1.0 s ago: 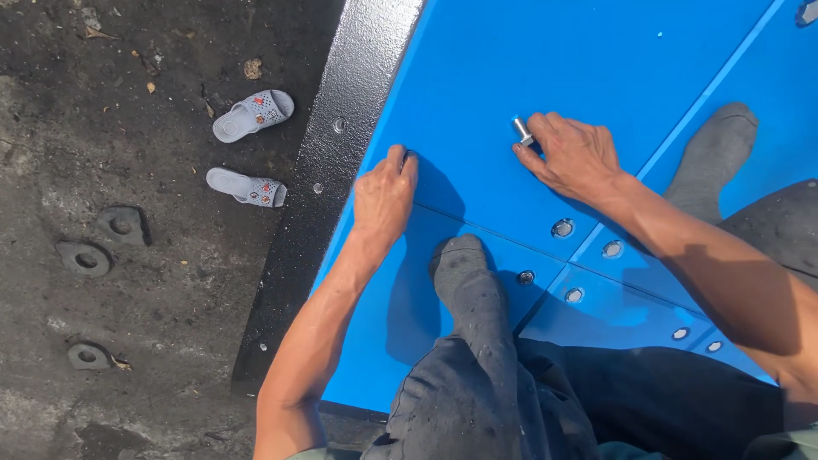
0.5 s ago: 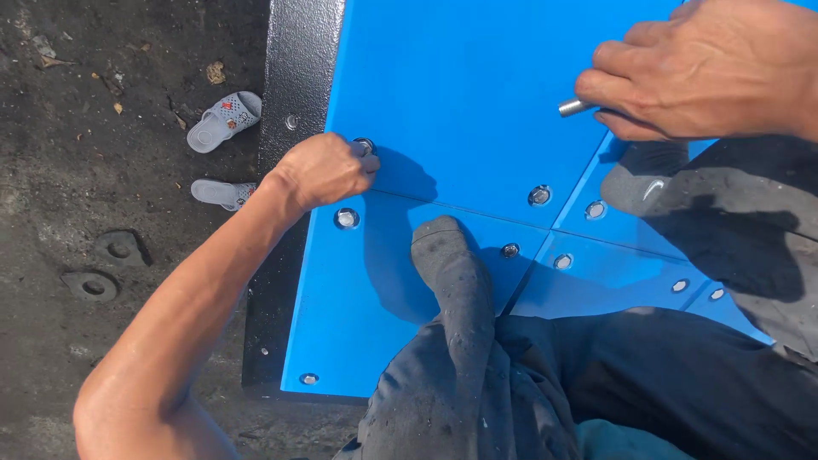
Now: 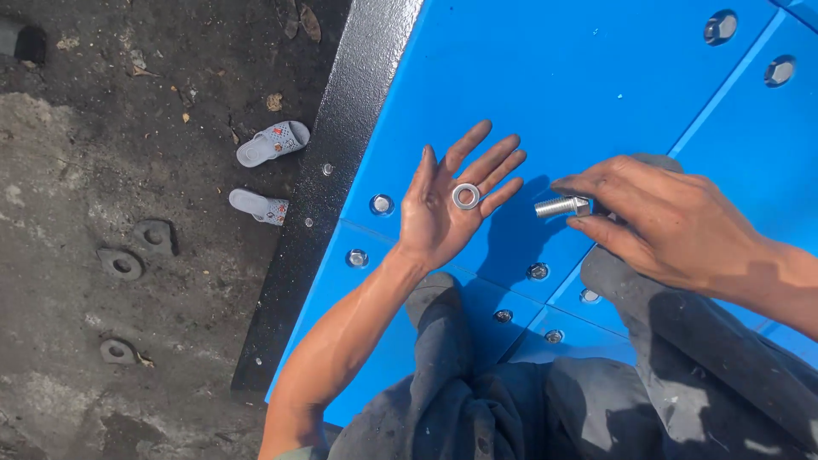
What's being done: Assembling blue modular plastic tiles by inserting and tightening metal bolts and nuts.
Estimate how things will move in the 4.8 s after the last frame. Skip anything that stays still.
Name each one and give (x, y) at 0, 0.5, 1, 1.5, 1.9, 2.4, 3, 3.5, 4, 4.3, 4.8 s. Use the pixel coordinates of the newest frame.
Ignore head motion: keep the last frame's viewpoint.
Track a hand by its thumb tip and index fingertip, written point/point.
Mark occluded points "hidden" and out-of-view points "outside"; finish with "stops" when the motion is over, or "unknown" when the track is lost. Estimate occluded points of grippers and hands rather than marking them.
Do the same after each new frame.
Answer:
silver hex bolt: (564, 206) (559, 163) (566, 141) (605, 23) (672, 38) outside outside outside outside outside outside
silver flat washer: (465, 195) (488, 192) (565, 138) (549, 38) outside outside hidden hidden hidden hidden hidden
left hand: (429, 143)/(485, 124) (458, 165)/(479, 141) (541, 125)/(527, 101) outside outside outside outside outside outside stops
right hand: (586, 228)/(568, 188) (575, 185)/(554, 152) (571, 170)/(561, 132) (618, 36)/(610, 14) (685, 34)/(675, 9) (682, 28)/outside outside outside outside outside outside

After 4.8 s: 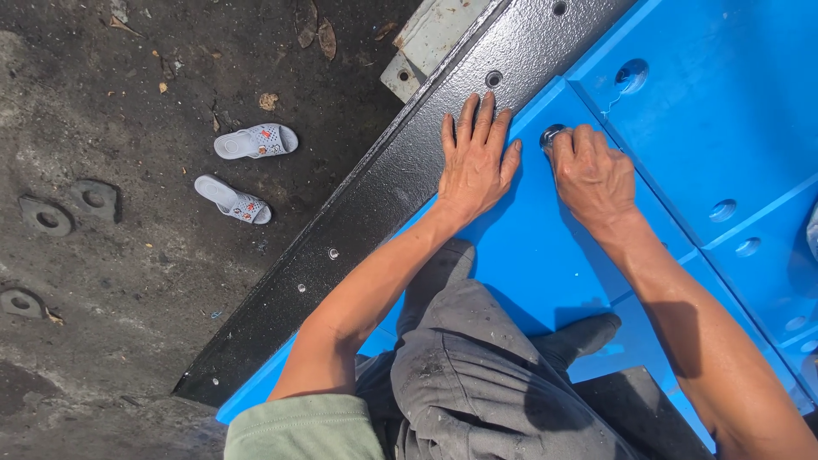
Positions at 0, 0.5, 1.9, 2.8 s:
right hand: (556, 143)/(564, 132) (543, 137)/(570, 140) (553, 151)/(565, 141) (545, 145)/(573, 146)

